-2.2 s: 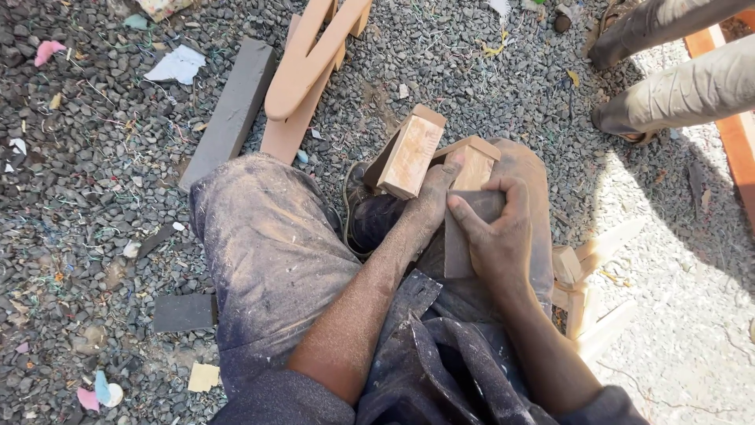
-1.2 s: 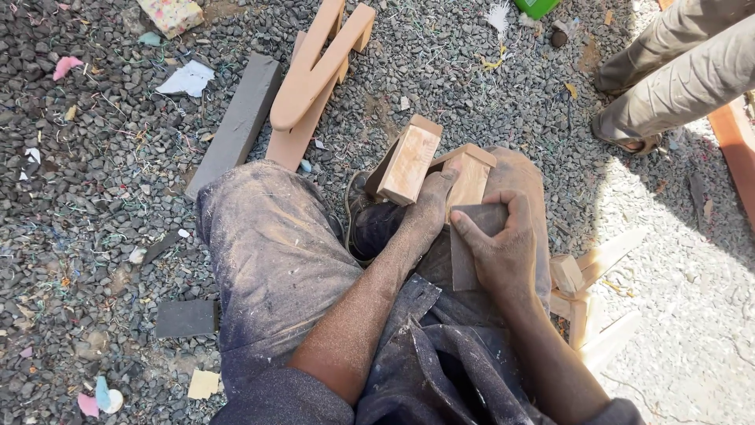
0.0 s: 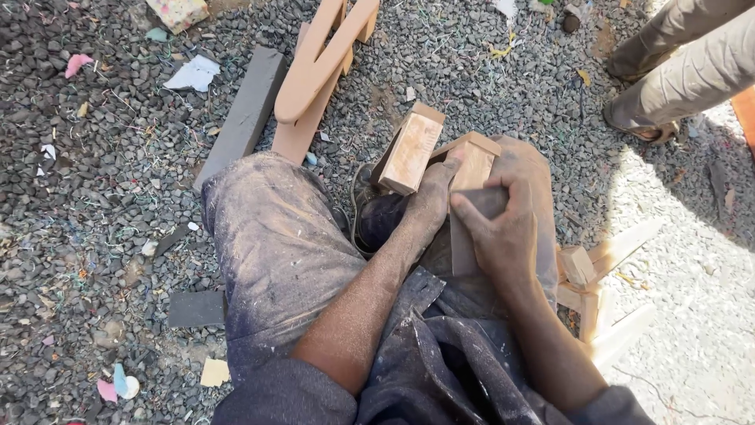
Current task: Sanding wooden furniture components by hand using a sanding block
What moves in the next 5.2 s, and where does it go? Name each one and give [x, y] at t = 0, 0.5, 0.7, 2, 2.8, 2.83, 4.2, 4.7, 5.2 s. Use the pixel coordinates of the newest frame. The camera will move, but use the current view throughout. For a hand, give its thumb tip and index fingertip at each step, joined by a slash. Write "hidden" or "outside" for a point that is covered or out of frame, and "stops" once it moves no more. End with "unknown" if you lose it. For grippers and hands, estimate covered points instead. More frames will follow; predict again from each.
V-shaped wooden furniture part with two block ends: [439, 156] [437, 159] [436, 158] [436, 158] [392, 126] [388, 125] [368, 126] [376, 124] [375, 129]
dark gray sanding block: [475, 230] [478, 245] [473, 228] [493, 236] [474, 213] [469, 208] [418, 207] [422, 200] [425, 201]
left hand: [468, 150]/[468, 171] [472, 149]/[465, 168] [471, 151]/[469, 170] [465, 157]/[462, 166] [414, 126]/[415, 133] [411, 125]/[411, 129] [378, 120]/[376, 104] [393, 126]/[396, 99] [402, 129]/[398, 124]
right hand: [454, 194]/[490, 179] [457, 212]/[493, 198] [453, 194]/[488, 182] [479, 202]/[501, 190] [466, 182]/[484, 171] [462, 179]/[482, 166] [413, 189]/[399, 147] [420, 183]/[407, 143] [419, 181]/[407, 145]

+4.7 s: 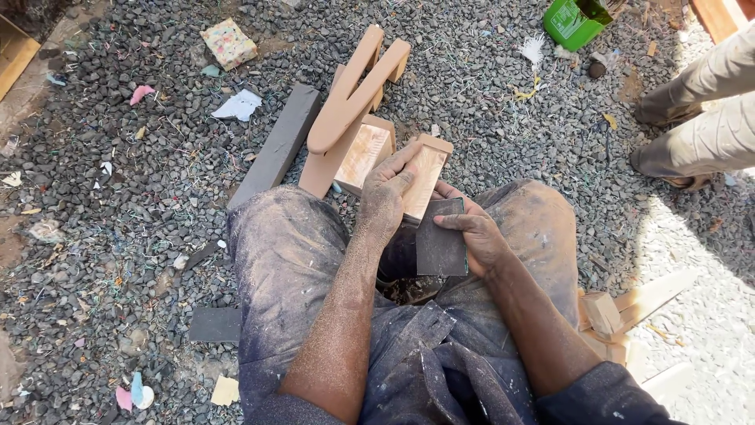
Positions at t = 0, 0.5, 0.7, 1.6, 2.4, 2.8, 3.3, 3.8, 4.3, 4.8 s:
V-shaped wooden furniture part with two block ends: [398, 166] [397, 170] [398, 171] [416, 168] [390, 176] [385, 173] [387, 171] [388, 171] [383, 172] [386, 177]
dark gray sanding block: [441, 238] [444, 240] [453, 234] [447, 240] [433, 244] [398, 261] [406, 244] [406, 245] [417, 223] [427, 216]
left hand: [414, 169]/[418, 143] [423, 172]/[419, 166] [418, 167]/[418, 166] [414, 187]/[413, 178] [409, 170]/[406, 153] [436, 196]/[406, 160] [430, 190]/[407, 163] [429, 192]/[409, 165] [430, 195]/[409, 166] [430, 199]/[414, 177]
right hand: [439, 223]/[429, 183] [438, 221]/[428, 185] [446, 200]/[440, 186] [458, 181]/[458, 163] [427, 226]/[424, 202] [414, 222]/[403, 219] [421, 230]/[407, 212] [429, 237]/[417, 219] [428, 218]/[416, 197] [431, 216]/[431, 203]

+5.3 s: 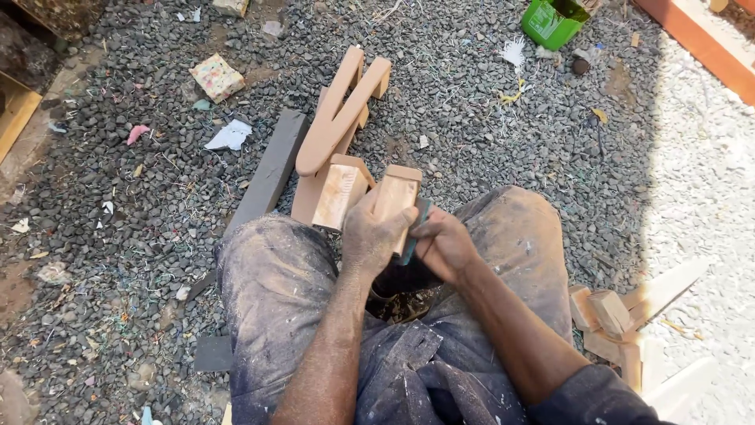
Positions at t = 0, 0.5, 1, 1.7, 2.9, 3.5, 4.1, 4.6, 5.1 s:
V-shaped wooden furniture part with two block ends: [370, 196] [371, 196] [372, 195] [367, 196] [358, 188] [371, 186] [369, 173] stops
dark gray sanding block: [413, 233] [413, 235] [413, 235] [405, 246] [404, 237] [405, 253] [402, 232] [401, 224] [403, 222]
left hand: [417, 213]/[393, 187] [421, 206]/[391, 179] [417, 200]/[390, 180] [412, 202]/[385, 181] [410, 187]/[374, 166] [420, 200]/[393, 169] [422, 196]/[389, 152] [419, 189]/[387, 152] [414, 189]/[382, 155]
right hand: [414, 236]/[407, 207] [412, 244]/[406, 214] [409, 244]/[402, 209] [415, 243]/[392, 206] [420, 199]/[401, 200] [421, 212]/[404, 209] [410, 190]/[397, 175] [407, 188]/[393, 174] [412, 183]/[404, 176]

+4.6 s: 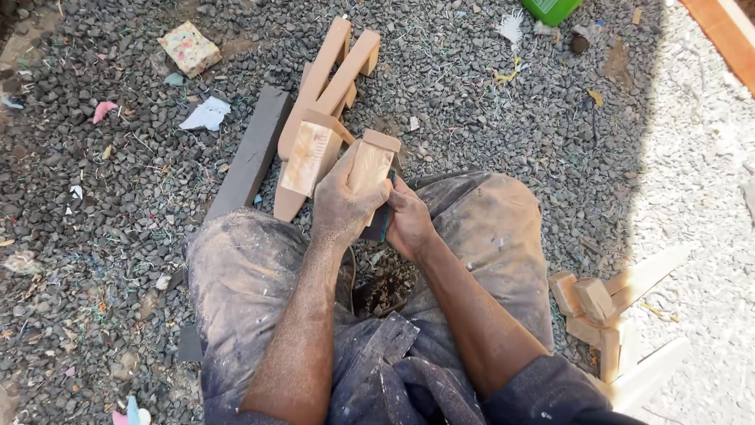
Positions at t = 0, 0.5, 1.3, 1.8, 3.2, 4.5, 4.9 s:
V-shaped wooden furniture part with two block ends: [346, 161] [346, 160] [349, 151] [355, 155] [349, 154] [368, 159] [360, 161]
dark gray sanding block: [380, 218] [382, 216] [390, 219] [396, 221] [389, 226] [406, 218] [402, 225]
left hand: [396, 184]/[364, 144] [391, 184]/[360, 146] [401, 179]/[372, 131] [404, 179]/[375, 132] [398, 173]/[365, 133] [415, 175]/[385, 140] [405, 172]/[376, 140]
right hand: [385, 181]/[372, 166] [392, 175]/[384, 167] [399, 183]/[402, 172] [408, 182]/[398, 171] [406, 186]/[391, 190] [419, 168]/[399, 178] [419, 180]/[404, 195]

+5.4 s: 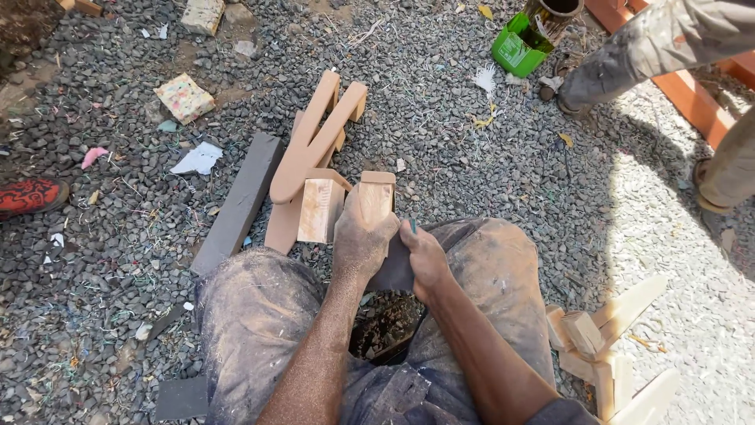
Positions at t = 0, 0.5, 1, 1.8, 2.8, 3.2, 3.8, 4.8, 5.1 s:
dark gray sanding block: [394, 263] [404, 247] [394, 262] [395, 265] [398, 233] [395, 253] [403, 234] [395, 231] [395, 246]
left hand: [396, 216]/[366, 186] [410, 220]/[378, 188] [401, 216]/[368, 183] [403, 221]/[368, 190] [396, 221]/[361, 192] [387, 206]/[371, 195] [388, 202]/[370, 193] stops
right hand: [407, 222]/[397, 235] [407, 199]/[397, 209] [398, 217]/[389, 235] [400, 220]/[388, 231] [420, 190]/[390, 203] [411, 216]/[389, 222] [420, 194]/[392, 206] [404, 214]/[390, 207] [400, 211]/[390, 196]

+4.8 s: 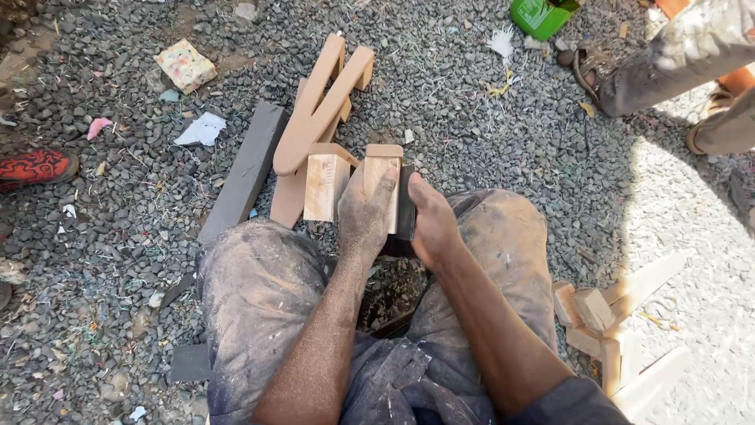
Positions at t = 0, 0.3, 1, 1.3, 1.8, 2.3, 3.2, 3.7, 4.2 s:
dark gray sanding block: [406, 204] [405, 219] [410, 208] [407, 224] [407, 214] [406, 245] [403, 235] [415, 212] [403, 232]
left hand: [398, 169]/[376, 162] [400, 170]/[380, 165] [410, 188]/[374, 174] [408, 181]/[377, 170] [407, 172]/[367, 157] [407, 171]/[366, 152] [395, 175]/[371, 155] [400, 180]/[377, 157] [401, 170]/[375, 150]
right hand: [416, 187]/[401, 180] [411, 182]/[401, 168] [430, 167]/[394, 179] [420, 177]/[381, 186] [415, 164]/[378, 168] [422, 192]/[389, 198] [411, 195]/[399, 204] [415, 186]/[407, 189] [407, 212]/[403, 202]

